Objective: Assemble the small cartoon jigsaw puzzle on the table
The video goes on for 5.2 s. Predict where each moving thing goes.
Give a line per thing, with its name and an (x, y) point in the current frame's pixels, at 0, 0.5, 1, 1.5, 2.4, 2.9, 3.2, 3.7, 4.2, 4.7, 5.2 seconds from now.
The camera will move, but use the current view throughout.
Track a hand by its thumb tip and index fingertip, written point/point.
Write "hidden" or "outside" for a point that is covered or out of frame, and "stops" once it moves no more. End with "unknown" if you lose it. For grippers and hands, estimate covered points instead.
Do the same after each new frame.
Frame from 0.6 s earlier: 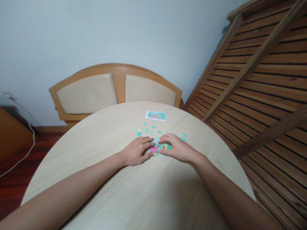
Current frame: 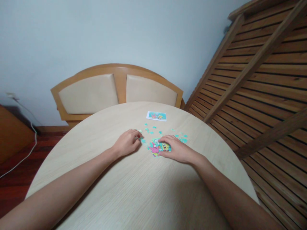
small pale green puzzle piece: (143, 141) (144, 142) (145, 143) (145, 144) (150, 147) (149, 149) (151, 152) stops
left hand: (138, 140)/(142, 139) (143, 143)/(145, 143) (145, 146)/(147, 144) (145, 143)/(145, 144) (151, 146)/(153, 146) (152, 150)/(148, 152) (152, 150)/(150, 151) (152, 151)/(152, 152) (147, 141)/(148, 142) (139, 141)/(142, 138) (139, 139)/(140, 140)

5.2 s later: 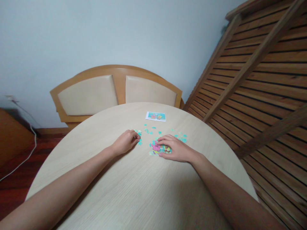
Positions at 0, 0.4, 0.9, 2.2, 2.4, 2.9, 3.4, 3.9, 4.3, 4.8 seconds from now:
small turquoise puzzle piece: (140, 138) (142, 140) (152, 144) hidden hidden hidden hidden hidden hidden hidden
left hand: (138, 140)/(139, 141) (140, 139)/(142, 141) (152, 146)/(151, 145) (155, 165)/(161, 158) (155, 164)/(162, 158) (154, 164)/(161, 158) (154, 164)/(161, 158) (140, 137)/(142, 134) (144, 142)/(147, 135) (143, 139)/(143, 135)
right hand: (160, 156)/(155, 146) (160, 156)/(155, 145) (155, 148)/(152, 143) (167, 141)/(165, 141) (166, 140)/(164, 141) (167, 141)/(164, 141) (166, 142)/(166, 144) (168, 142)/(165, 142) (169, 141)/(166, 140) (190, 133)/(184, 130)

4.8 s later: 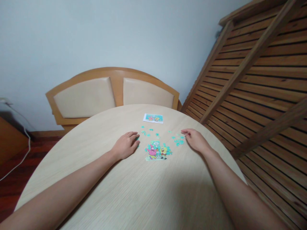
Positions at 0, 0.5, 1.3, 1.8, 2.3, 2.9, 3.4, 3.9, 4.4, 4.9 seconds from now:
small pale green puzzle piece: hidden hidden hidden (171, 144) (171, 145) (168, 153) (167, 156) (165, 154) (165, 154) hidden
left hand: (139, 141)/(140, 137) (141, 143)/(144, 141) (150, 160)/(156, 156) stops
right hand: (187, 134)/(181, 132) (175, 135)/(171, 135) (170, 142)/(167, 142) (173, 146)/(170, 144) (173, 145)/(171, 145) (169, 155)/(168, 155) (168, 156)/(167, 156) (167, 155)/(166, 156) (168, 154)/(164, 152) (181, 133)/(178, 131)

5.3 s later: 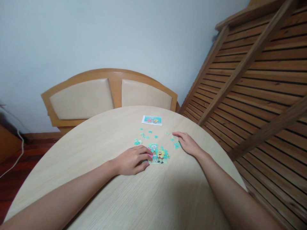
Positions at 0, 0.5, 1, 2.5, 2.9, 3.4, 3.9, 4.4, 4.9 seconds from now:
small pale turquoise puzzle piece: (167, 134) (166, 140) (166, 141) (160, 145) (160, 146) (161, 148) hidden hidden hidden
left hand: (148, 164)/(152, 162) (149, 166)/(154, 163) (150, 168)/(155, 166) (149, 169)/(154, 166) (149, 168)/(154, 166) (149, 168)/(155, 166) (149, 168)/(155, 166) (148, 161)/(153, 161) (135, 144)/(138, 142)
right hand: (178, 137)/(171, 134) (166, 141)/(165, 139) (167, 143)/(167, 141) (160, 146)/(160, 146) (160, 146)/(160, 147) (161, 150)/(161, 148) (161, 151)/(161, 149) (161, 149)/(160, 148) (176, 140)/(176, 138)

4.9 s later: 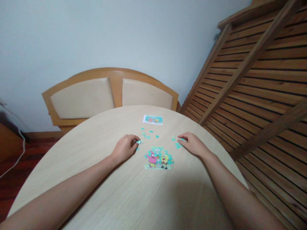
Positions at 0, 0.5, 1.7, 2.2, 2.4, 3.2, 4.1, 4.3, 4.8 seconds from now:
partly assembled cartoon jigsaw puzzle: (159, 158) (159, 158) (159, 159) (156, 152) stops
small green and white puzzle piece: hidden hidden (177, 144) (177, 145) (174, 146) (170, 152) (170, 156) stops
left hand: (137, 143)/(139, 141) (137, 141)/(139, 141) (149, 167)/(156, 165) (149, 159)/(154, 159) stops
right hand: (178, 139)/(177, 138) (180, 140)/(180, 141) (180, 146)/(175, 142) (178, 147)/(177, 146) (174, 148)/(174, 146) (169, 153)/(168, 152) (168, 154)/(169, 154) stops

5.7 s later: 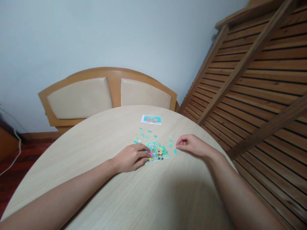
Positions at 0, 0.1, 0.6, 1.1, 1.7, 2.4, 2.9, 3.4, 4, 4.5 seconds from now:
partly assembled cartoon jigsaw puzzle: (155, 152) (155, 152) (155, 152) (155, 152) (158, 156) (161, 166) (161, 166) stops
small turquoise puzzle piece: (175, 151) (175, 151) (175, 151) (171, 146) (170, 146) (171, 148) (160, 148) (156, 150) (156, 149) (152, 152)
left hand: (147, 159)/(152, 158) (147, 160)/(152, 159) (148, 161)/(153, 159) (147, 161)/(153, 159) (148, 163)/(154, 163) (149, 183)/(152, 177) (150, 186)/(154, 178) stops
right hand: (176, 147)/(177, 148) (176, 151)/(176, 150) (176, 153)/(174, 151) (171, 147)/(171, 145) (171, 147)/(169, 147) (172, 150)/(172, 149) (161, 147)/(159, 149) (158, 148)/(155, 151) (157, 148)/(154, 148) (153, 151)/(152, 152)

